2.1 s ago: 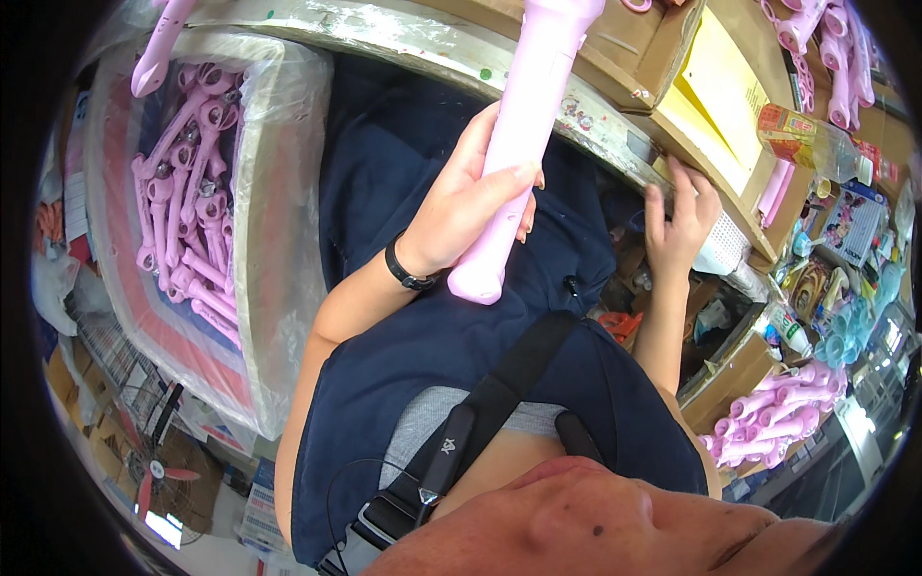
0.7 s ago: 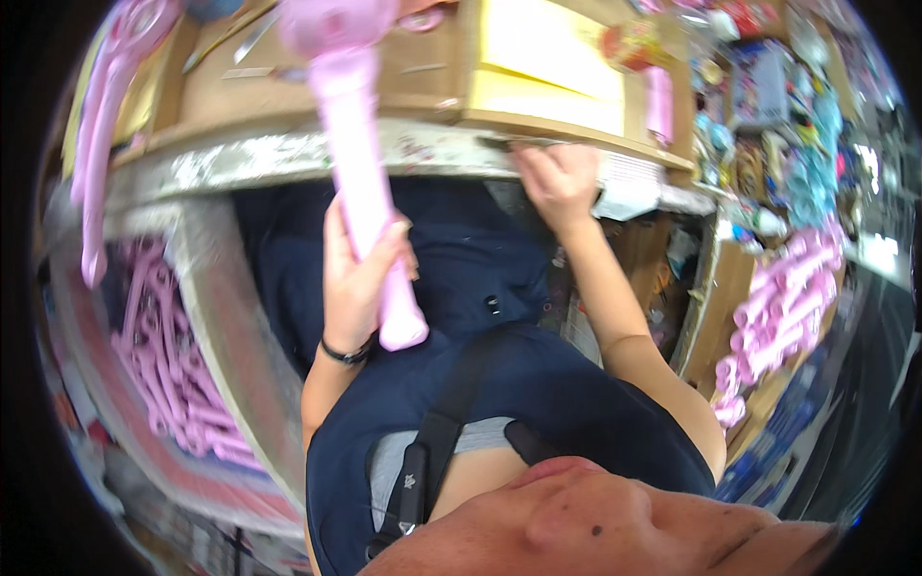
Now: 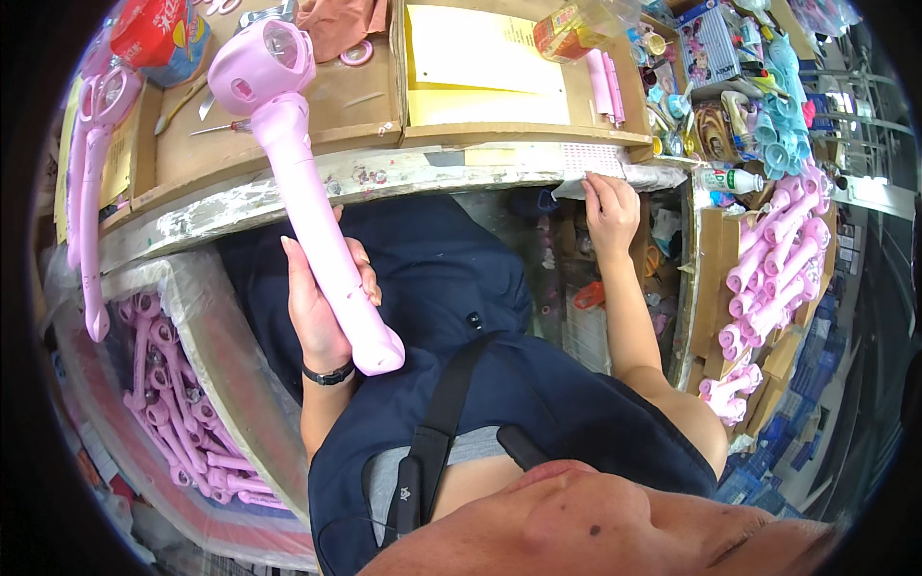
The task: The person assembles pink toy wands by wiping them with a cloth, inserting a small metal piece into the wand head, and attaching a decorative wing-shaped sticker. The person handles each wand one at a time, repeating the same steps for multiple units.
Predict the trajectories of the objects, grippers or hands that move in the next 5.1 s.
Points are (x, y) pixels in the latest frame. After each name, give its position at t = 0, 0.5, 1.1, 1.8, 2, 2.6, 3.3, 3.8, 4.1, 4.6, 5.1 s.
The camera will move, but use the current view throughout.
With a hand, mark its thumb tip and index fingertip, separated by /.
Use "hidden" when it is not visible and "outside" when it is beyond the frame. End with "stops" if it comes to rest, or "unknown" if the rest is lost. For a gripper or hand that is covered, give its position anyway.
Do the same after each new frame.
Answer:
pink toy wand: (305, 194) (306, 193) (310, 195) (332, 185) (333, 184) (332, 185) (327, 187) (326, 166) (700, 113) (754, 184) (819, 231)
left hand: (279, 243)/(340, 207) (282, 242)/(343, 206) (286, 244)/(345, 209) (313, 239)/(367, 226) (315, 237)/(363, 221) (316, 234)/(361, 224) (331, 238)/(359, 220) (318, 232)/(370, 211) (402, 239)/(417, 232) (408, 246)/(409, 228) (278, 196)/(285, 187)
right hand: (589, 185)/(592, 176) (590, 185)/(591, 176) (597, 182)/(600, 177) (383, 260)/(371, 250) (384, 258)/(373, 251) (381, 260)/(371, 249) (404, 287)/(389, 270) (397, 308)/(390, 273) (572, 216)/(597, 193) (654, 218)/(670, 215) (797, 233)/(792, 231)

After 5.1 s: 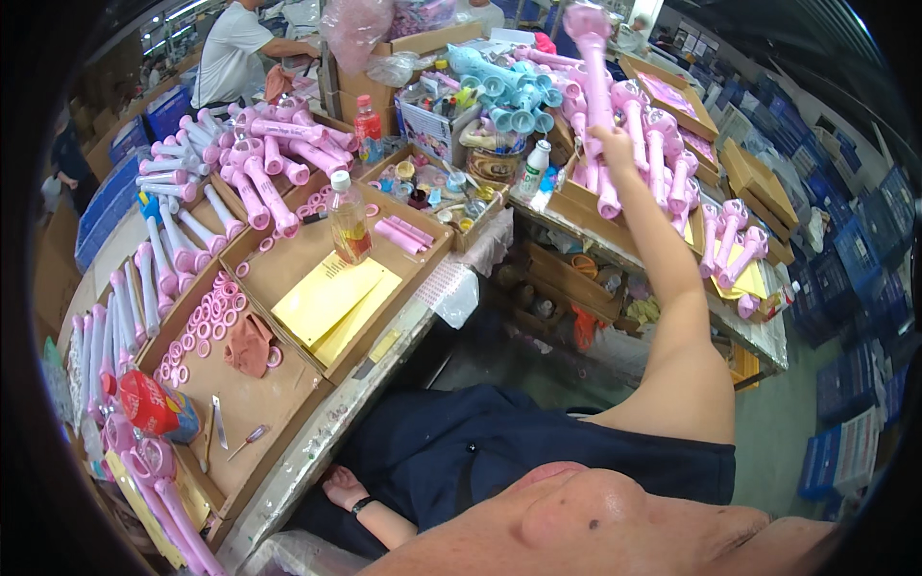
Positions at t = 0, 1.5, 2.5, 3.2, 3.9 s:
pink toy wand: outside outside outside hidden (316, 473)
salmon cloth: (249, 344) (249, 344) (249, 344) (236, 344) (268, 449)
left hand: (322, 477)/(321, 469) (341, 490)/(321, 503) outside outside (402, 484)/(373, 470)
right hand: (591, 129)/(592, 131) (403, 302)/(394, 307) (375, 444)/(365, 452) (211, 335)/(214, 335) (228, 422)/(196, 422)

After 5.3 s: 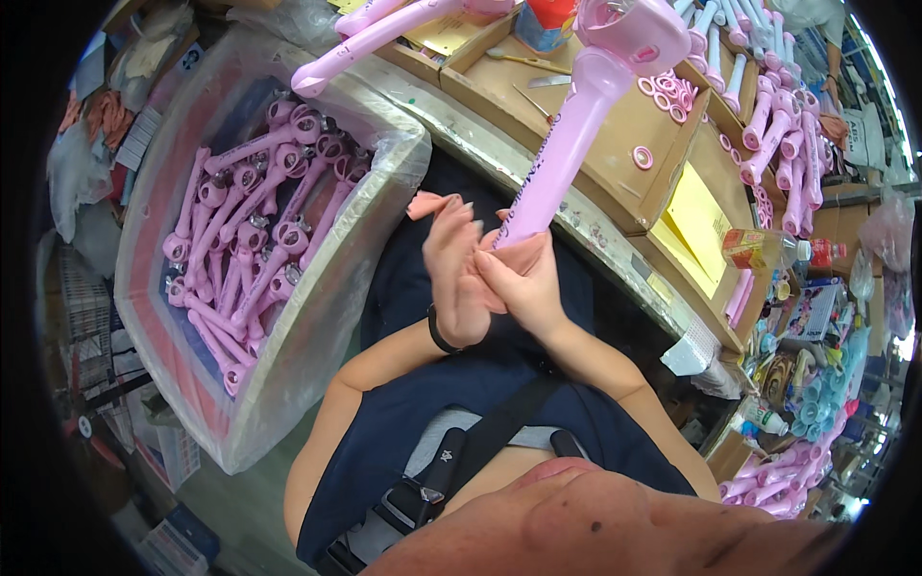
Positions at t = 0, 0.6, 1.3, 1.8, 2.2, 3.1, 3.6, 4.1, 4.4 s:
pink toy wand: (579, 122) (379, 199) (393, 207) (457, 223) (480, 231) (488, 260) (481, 250) (488, 258) (467, 254)
salmon cloth: (497, 259) (500, 292) (590, 265) (573, 194) (561, 124) (461, 180) (567, 223) (588, 156) (562, 179)
left hand: (460, 282)/(470, 220) (293, 209)/(367, 146) (295, 158)/(405, 104) (436, 171)/(470, 170) (501, 233)/(458, 168) (496, 220)/(512, 227) (489, 208)/(499, 194) (507, 230)/(495, 193) (447, 197)/(491, 201)
right hand: (476, 254)/(500, 212) (538, 254)/(525, 243) (638, 231)/(599, 221) (542, 254)/(543, 176) (585, 129)/(544, 104) (576, 169)/(538, 163) (545, 206)/(556, 164) (604, 153)/(554, 131) (565, 170)/(526, 170)

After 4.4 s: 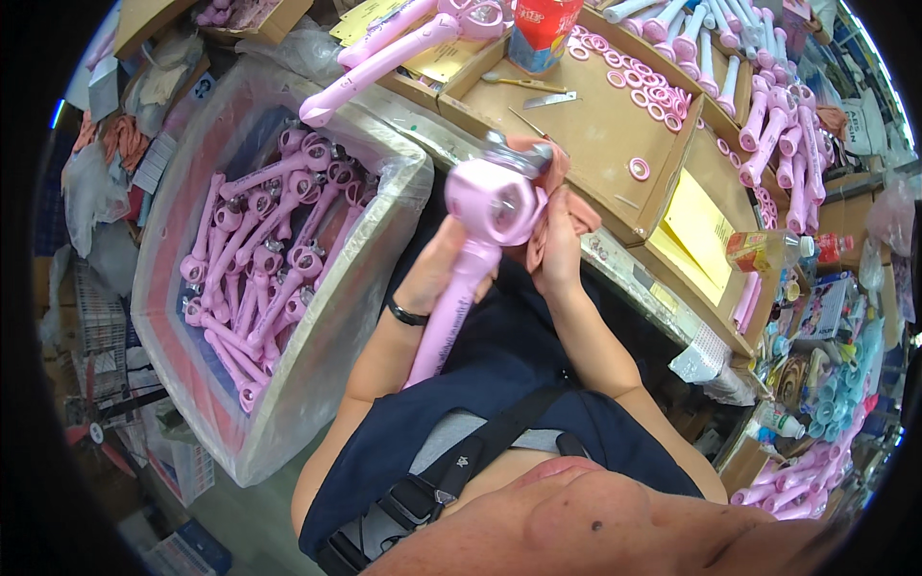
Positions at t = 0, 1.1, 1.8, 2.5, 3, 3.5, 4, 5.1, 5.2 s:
pink toy wand: (470, 271) (362, 266) (385, 256) (409, 251) (432, 278) (434, 291) (443, 299) (443, 286) (436, 273)
salmon cloth: (556, 194) outside (558, 15) (494, 94) (481, 152) (470, 224) (544, 216) (487, 200) (479, 189)
plastic bottle with red and blue label: (545, 27) (559, 25) (657, 19) (522, 34) stops
left hand: (447, 217)/(491, 220) (344, 226)/(378, 218) (355, 219)/(393, 193) (397, 203)/(400, 164) (432, 232)/(436, 185) (433, 231)/(435, 181) (450, 245)/(447, 194) (450, 235)/(451, 182) (442, 206)/(425, 162)
right hand: (558, 186)/(522, 188) outside (696, 29)/(678, 15) (492, 90)/(471, 64) (479, 208)/(462, 177) (467, 246)/(461, 226) (561, 245)/(531, 214) (464, 234)/(485, 188) (474, 220)/(494, 174)

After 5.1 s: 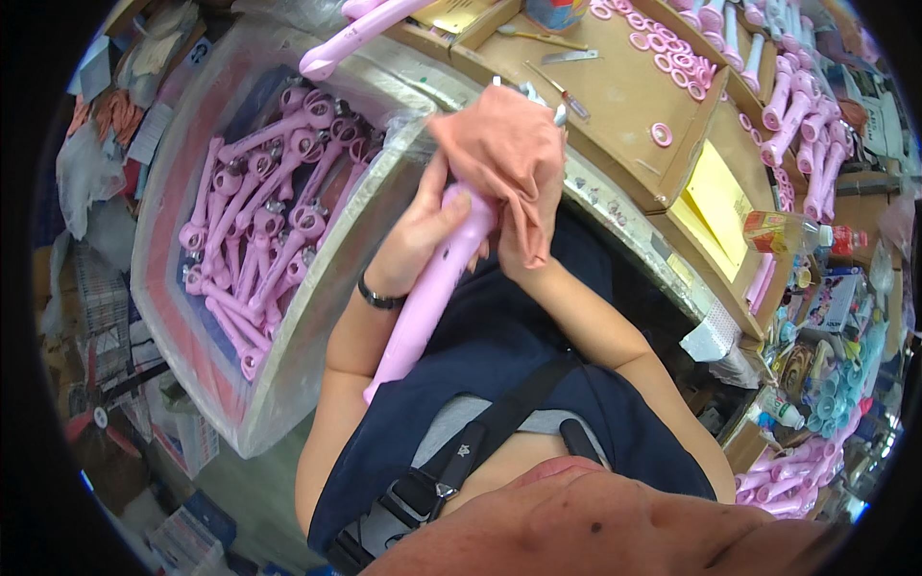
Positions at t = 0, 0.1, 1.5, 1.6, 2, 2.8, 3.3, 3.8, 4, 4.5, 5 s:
pink toy wand: (454, 248) (446, 233) (434, 162) (438, 166) (456, 159) (398, 181) (416, 176) (389, 180) (439, 212) (478, 218) (505, 204)
salmon cloth: (504, 156) (496, 143) (482, 242) (488, 246) (513, 211) (523, 245) (458, 184) (690, 123) (679, 103) (642, 112) (644, 103)
left hand: (464, 192)/(464, 135) (454, 161)/(436, 114) (396, 79)/(379, 56) (404, 81)/(373, 51) (441, 112)/(371, 81) (318, 130)/(405, 87) (337, 134)/(428, 93) (344, 142)/(397, 124) (413, 156)/(448, 146) (511, 188)/(473, 126) (534, 194)/(499, 116)
right hand: (478, 191)/(502, 143) (490, 176)/(511, 128) (459, 271)/(454, 223) (481, 268)/(455, 218) (476, 211)/(473, 209) (510, 243)/(494, 226) (444, 245)/(444, 232) (752, 146)/(738, 132) (676, 96)/(674, 95) (657, 87)/(663, 85) (660, 264)/(668, 251)

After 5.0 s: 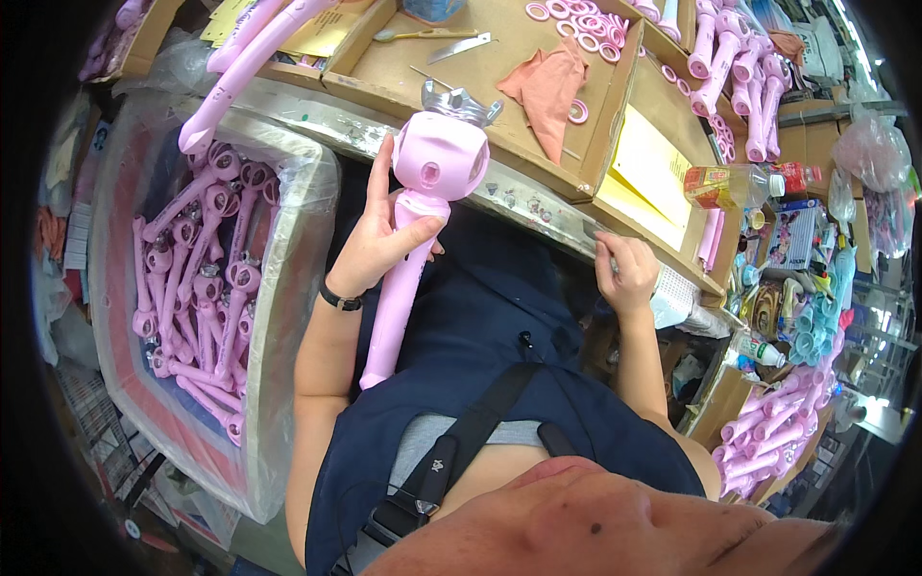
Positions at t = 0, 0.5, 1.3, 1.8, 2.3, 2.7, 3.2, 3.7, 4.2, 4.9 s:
pink toy wand: (413, 238) (418, 260) (426, 259) (426, 259) (425, 259) (426, 261) (430, 263) (430, 263) (427, 264) (436, 263)
small blade with taped handle: (605, 242) (602, 237) (539, 177) (552, 148) (551, 149) (550, 146) (542, 154) (508, 166) (561, 144) (571, 166)
left hand: (440, 221)/(389, 139) (466, 207)/(421, 142) (469, 215)/(425, 146) (469, 215)/(426, 143) (469, 218)/(426, 146) (469, 218)/(426, 145) (474, 216)/(426, 144) (476, 215)/(431, 141) (468, 213)/(428, 148) (428, 184)/(485, 196)
right hand: (598, 248)/(604, 233) (590, 233)/(596, 224) (526, 178)/(530, 170) (537, 165)/(549, 153) (541, 160)/(551, 149) (541, 156)/(549, 143) (537, 159)/(546, 152) (523, 177)/(532, 171) (564, 159)/(573, 155) (591, 157)/(570, 149)

